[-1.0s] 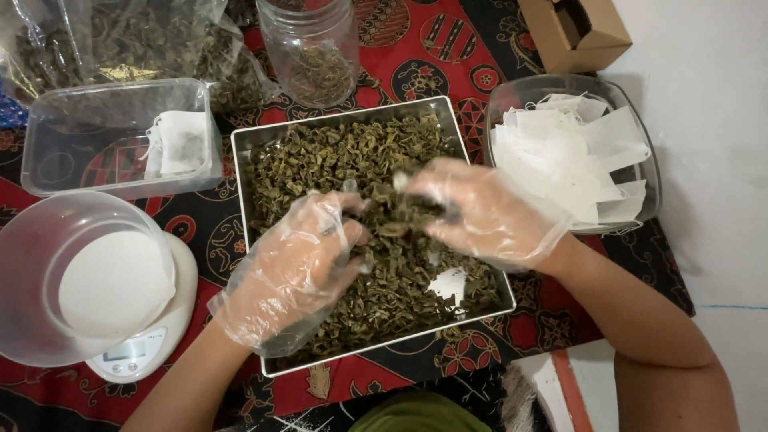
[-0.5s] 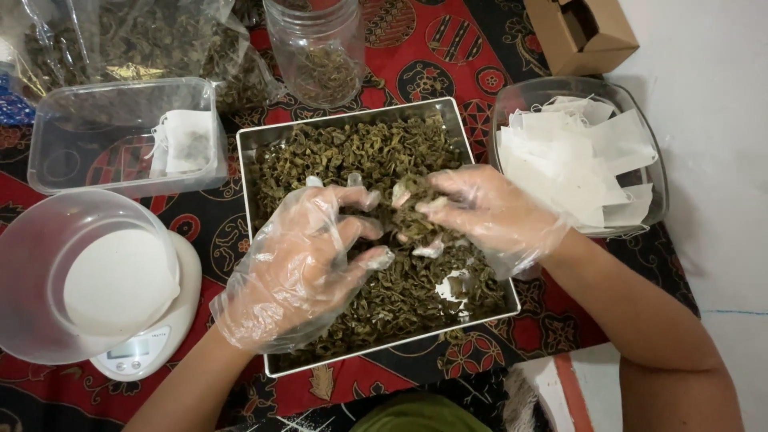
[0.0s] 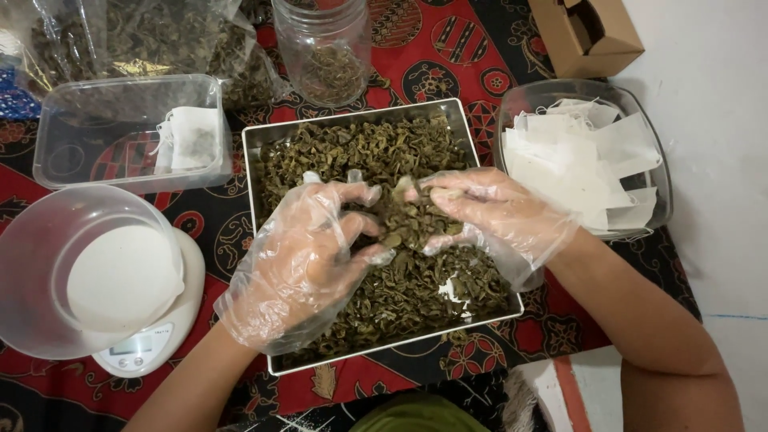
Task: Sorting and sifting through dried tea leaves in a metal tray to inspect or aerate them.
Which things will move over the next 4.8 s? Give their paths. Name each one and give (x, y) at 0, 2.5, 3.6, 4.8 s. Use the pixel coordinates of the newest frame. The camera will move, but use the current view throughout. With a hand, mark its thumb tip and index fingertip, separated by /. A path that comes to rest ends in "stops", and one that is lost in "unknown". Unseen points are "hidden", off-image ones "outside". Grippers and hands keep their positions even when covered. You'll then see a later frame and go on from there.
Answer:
left hand: (385, 244)/(367, 233) (369, 244)/(366, 209) (366, 242)/(366, 192) (330, 199)/(374, 202)
right hand: (436, 203)/(407, 191) (454, 246)/(430, 221) (448, 235)/(427, 228) (461, 245)/(440, 241)

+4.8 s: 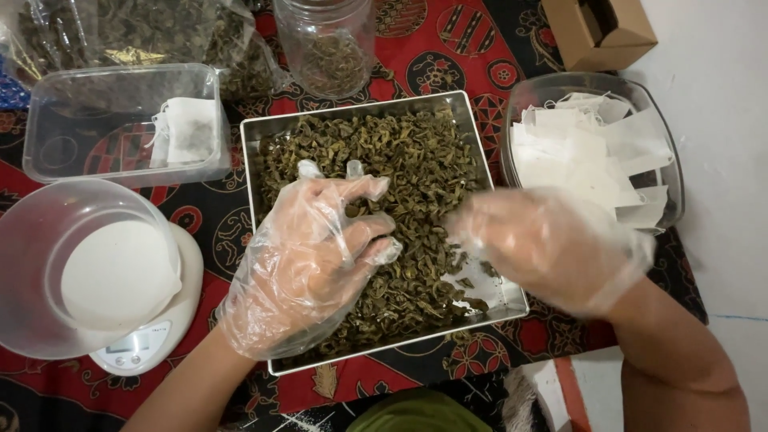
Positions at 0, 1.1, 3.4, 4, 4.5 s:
left hand: (333, 197)/(378, 201) (379, 244)/(370, 213) (369, 236)/(371, 208) stops
right hand: (467, 245)/(445, 241) (444, 276)/(421, 269) (444, 230)/(415, 220) (443, 258)/(416, 261) (447, 251)/(419, 240)

